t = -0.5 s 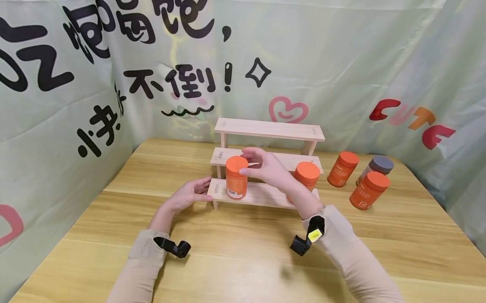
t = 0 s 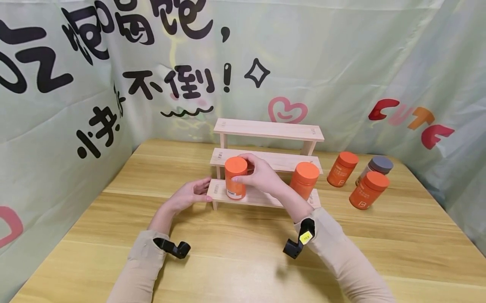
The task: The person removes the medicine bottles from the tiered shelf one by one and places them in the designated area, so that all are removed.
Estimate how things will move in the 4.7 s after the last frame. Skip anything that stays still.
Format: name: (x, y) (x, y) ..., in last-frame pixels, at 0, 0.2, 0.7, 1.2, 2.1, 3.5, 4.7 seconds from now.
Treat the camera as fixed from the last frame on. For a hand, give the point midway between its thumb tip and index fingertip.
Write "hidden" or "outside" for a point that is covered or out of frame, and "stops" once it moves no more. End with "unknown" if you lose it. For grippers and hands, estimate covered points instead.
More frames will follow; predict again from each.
orange medicine bottle: (236, 178) (237, 179) (239, 173) (254, 157) (314, 139) (363, 178) (361, 209)
right hand: (237, 170) (238, 170) (242, 162) (258, 145) (324, 124) (377, 167) (373, 201)

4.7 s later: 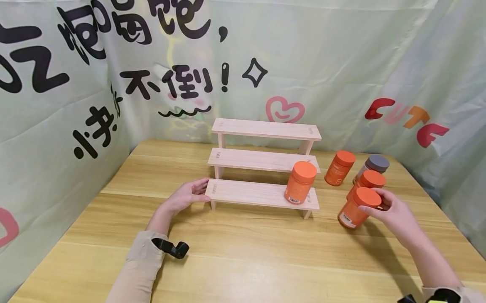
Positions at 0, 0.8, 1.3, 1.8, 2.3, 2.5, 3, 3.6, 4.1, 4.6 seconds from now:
orange medicine bottle: (301, 183) (301, 183) (301, 183) (301, 183) (301, 183) (301, 183) (300, 182) (307, 181) (326, 172) (367, 165)
right hand: (370, 200) (371, 200) (380, 189) (364, 169) (321, 169) (312, 171) (305, 174) (312, 170) (334, 160) (378, 154)

